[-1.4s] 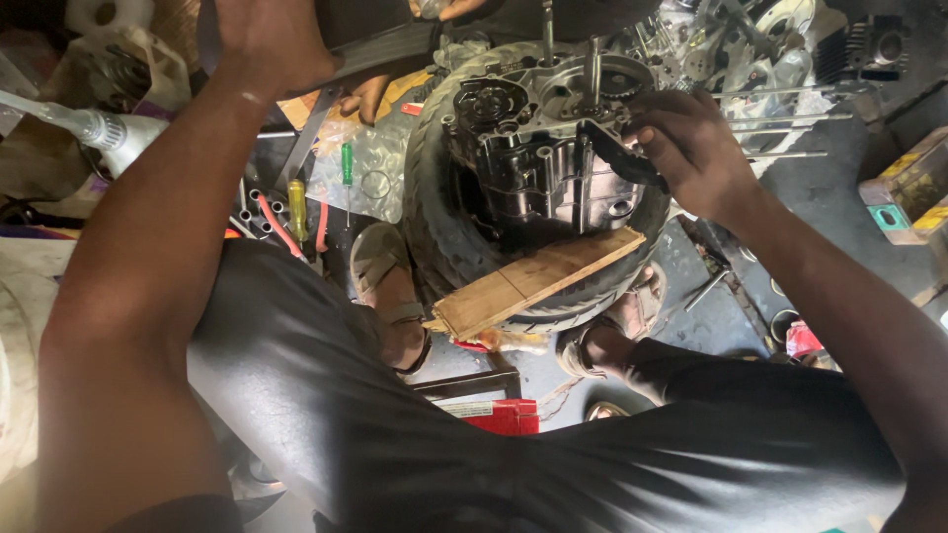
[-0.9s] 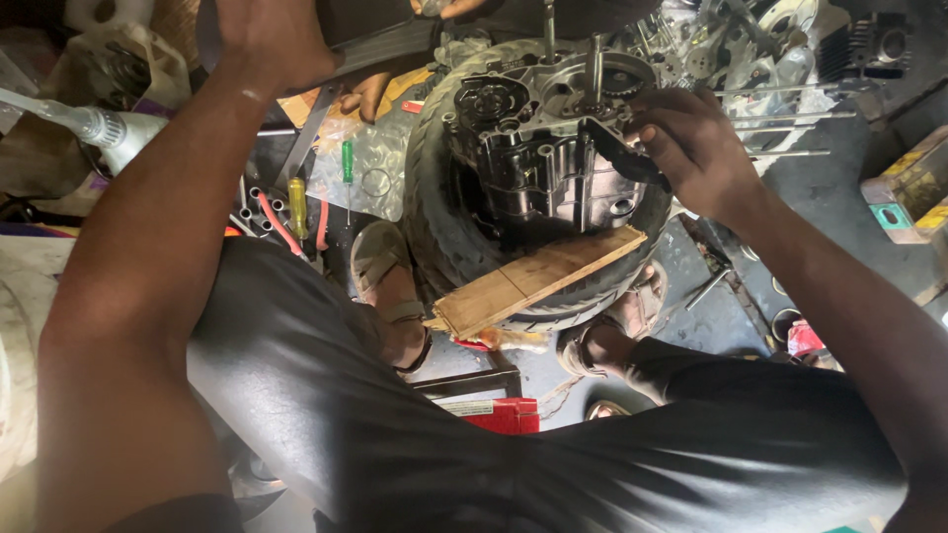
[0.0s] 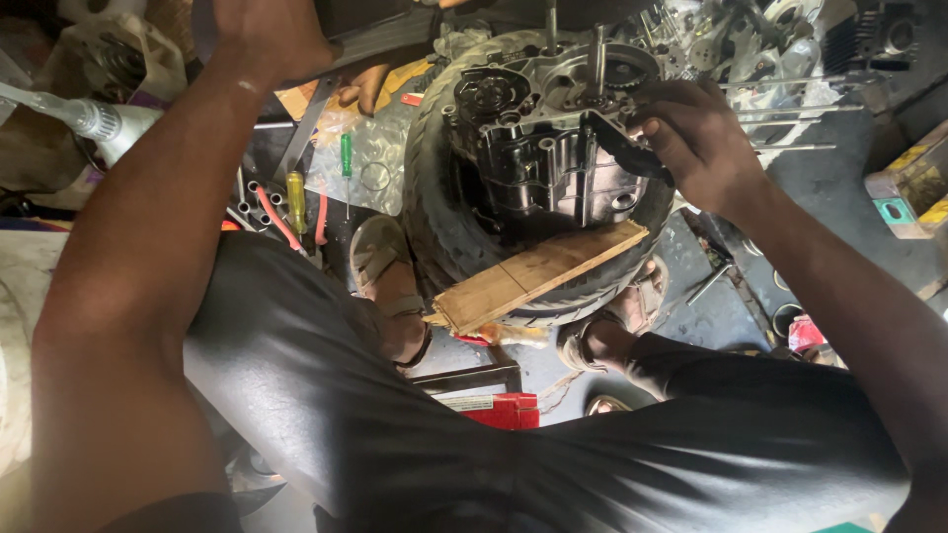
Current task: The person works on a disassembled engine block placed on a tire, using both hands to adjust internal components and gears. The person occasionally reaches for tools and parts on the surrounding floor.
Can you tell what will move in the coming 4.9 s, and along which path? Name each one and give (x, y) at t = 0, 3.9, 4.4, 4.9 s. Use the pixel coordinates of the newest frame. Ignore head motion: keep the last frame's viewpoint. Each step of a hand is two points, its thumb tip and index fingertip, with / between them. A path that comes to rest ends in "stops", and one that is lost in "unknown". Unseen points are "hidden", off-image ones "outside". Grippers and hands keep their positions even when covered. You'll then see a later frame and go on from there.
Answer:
black smartphone: (345, 15) hidden (350, 36) (350, 34)

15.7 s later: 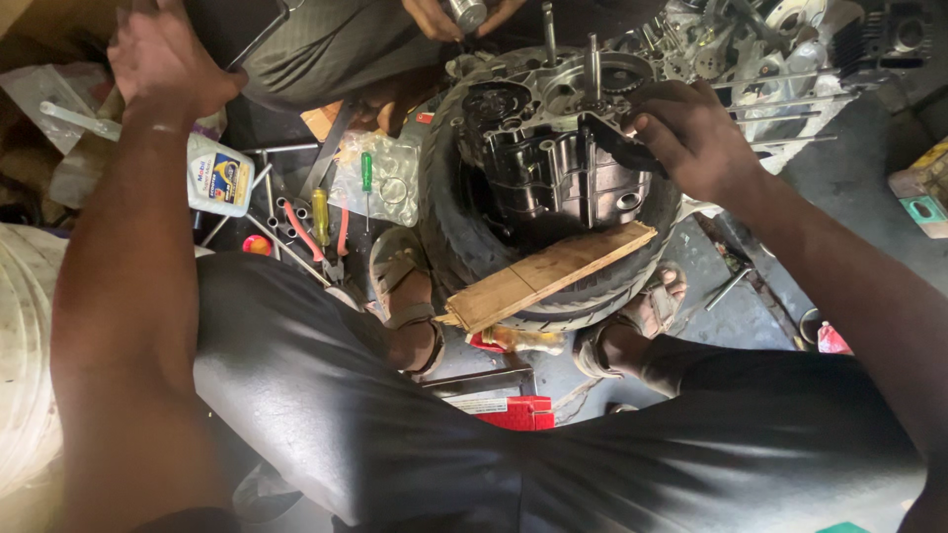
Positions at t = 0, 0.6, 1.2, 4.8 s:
black smartphone: (231, 25) (229, 28) (231, 32) (370, 46)
left hand: (239, 77)/outside (239, 74)/(168, 14) (242, 73)/(174, 10) (357, 52)/(339, 34)

